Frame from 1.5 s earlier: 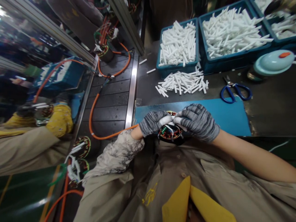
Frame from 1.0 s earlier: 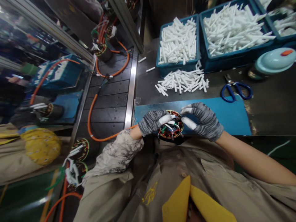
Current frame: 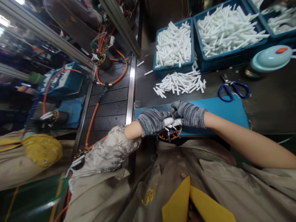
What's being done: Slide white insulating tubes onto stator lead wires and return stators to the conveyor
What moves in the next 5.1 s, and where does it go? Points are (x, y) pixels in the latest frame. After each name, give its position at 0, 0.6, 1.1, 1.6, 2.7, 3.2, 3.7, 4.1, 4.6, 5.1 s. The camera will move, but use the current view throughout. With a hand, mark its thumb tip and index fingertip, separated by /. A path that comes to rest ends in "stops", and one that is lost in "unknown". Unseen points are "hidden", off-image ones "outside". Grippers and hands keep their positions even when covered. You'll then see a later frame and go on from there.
copper-wound stator with orange cable: (169, 128) (169, 128) (170, 124) (172, 126) (173, 132) (175, 131) (177, 132) (174, 133) (171, 115) (170, 115)
left hand: (172, 120)/(168, 120) (177, 126)/(171, 119) (170, 124)/(171, 117) (170, 122)/(174, 114) (170, 127)/(176, 111) (174, 128)/(179, 121) (188, 120)/(187, 114) (164, 145)/(160, 126) (165, 115)/(163, 111) (165, 111)/(168, 111)
right hand: (171, 125)/(174, 120) (188, 121)/(185, 113) (181, 131)/(171, 123) (174, 123)/(173, 119) (173, 126)/(168, 126) (171, 129)/(171, 127) (183, 119)/(180, 120) (178, 134)/(174, 128) (175, 108)/(166, 105) (173, 106)/(167, 105)

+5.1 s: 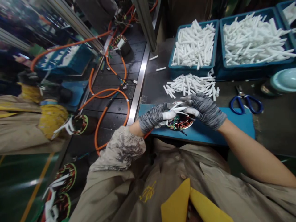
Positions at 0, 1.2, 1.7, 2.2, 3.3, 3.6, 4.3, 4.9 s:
left hand: (179, 112)/(179, 112) (175, 126)/(172, 107) (178, 129)/(180, 124) (178, 127)/(181, 120) (179, 130)/(179, 117) (179, 128)/(181, 121) (181, 129)/(180, 118) (182, 129)/(180, 118)
right hand: (185, 108)/(177, 106) (181, 124)/(183, 122) (213, 99)/(212, 94) (215, 98)/(215, 93) (229, 91)/(226, 89) (241, 75)/(247, 62) (218, 94)/(225, 97) (210, 112)/(206, 107)

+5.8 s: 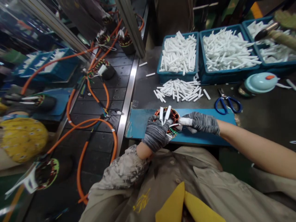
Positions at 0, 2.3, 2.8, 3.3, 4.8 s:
copper-wound stator with orange cable: (167, 121) (54, 181) stops
copper-wound stator with orange cable: (105, 70) (105, 70) (105, 70) hidden (165, 127)
left hand: (173, 132)/(170, 121) (112, 103)/(106, 101) unknown
right hand: (176, 120)/(181, 131) (194, 128)/(192, 126) (193, 128)/(191, 127) (193, 128)/(191, 126) (172, 130)/(162, 119)

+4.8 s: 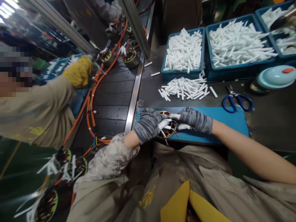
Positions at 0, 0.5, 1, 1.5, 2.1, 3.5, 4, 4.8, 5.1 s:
copper-wound stator with orange cable: (167, 125) (163, 126) (163, 126) (166, 126) (168, 124) (168, 126) (170, 129) (162, 118) (160, 118)
white insulating tube: (214, 92) (214, 92) (214, 92) (214, 92) (214, 92) (214, 92) (214, 92) (215, 90) (179, 120)
left hand: (167, 122)/(166, 118) (163, 123)/(160, 127) (164, 128)/(161, 128) (173, 128)/(166, 125) (171, 116)/(170, 104) (165, 128)/(169, 116) (171, 131)/(172, 125) (151, 122)/(148, 110) (154, 127)/(156, 119)
right hand: (176, 128)/(166, 117) (166, 126)/(168, 125) (165, 129)/(167, 126) (175, 123)/(171, 116) (183, 127)/(177, 121) (169, 126)/(164, 127) (172, 129)/(170, 127) (211, 100)/(211, 98) (190, 115)/(186, 113)

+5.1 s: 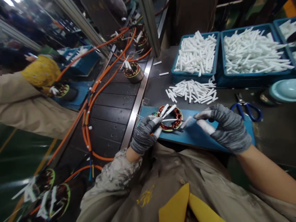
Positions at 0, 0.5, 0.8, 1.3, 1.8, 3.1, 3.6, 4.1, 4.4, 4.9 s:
copper-wound stator with orange cable: (170, 118) (168, 118) (168, 118) (169, 118) (169, 118) (102, 121) (86, 126) stops
copper-wound stator with orange cable: (133, 72) (133, 72) (133, 72) (133, 72) (133, 72) (133, 72) (135, 88) (136, 102) (164, 117) (171, 119)
white insulating tube: (190, 122) (185, 122) (189, 122) (178, 122) (175, 125) hidden hidden hidden hidden hidden
left hand: (159, 126)/(162, 119) (167, 130)/(169, 120) (167, 129)/(168, 120) (169, 131)/(170, 120) (170, 130)/(171, 121) (111, 125)/(98, 119) unknown
right hand: (200, 118)/(195, 116) (189, 126)/(186, 124) (198, 123)/(192, 121) (178, 122)/(180, 127) (177, 125)/(183, 135) (191, 130)/(189, 128) (192, 129)/(189, 129) (192, 130)/(188, 129) (190, 129)/(188, 127) (173, 127)/(167, 122)

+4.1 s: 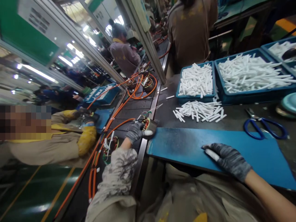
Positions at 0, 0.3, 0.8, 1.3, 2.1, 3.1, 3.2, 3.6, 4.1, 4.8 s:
copper-wound stator with orange cable: (148, 128) (172, 140) (179, 141) (179, 148) (191, 149) (194, 151) stops
left hand: (154, 130)/(148, 129) (192, 155)/(181, 133) (161, 131)/(159, 127) (167, 115)/(163, 110) (188, 140)/(184, 138) (185, 144)/(185, 146) (184, 145)/(186, 145) (186, 143)/(185, 147) (197, 152)/(189, 146) (186, 147)/(190, 140)
right hand: (206, 150)/(202, 149) (204, 148)/(202, 146) (183, 148)/(177, 142) unknown

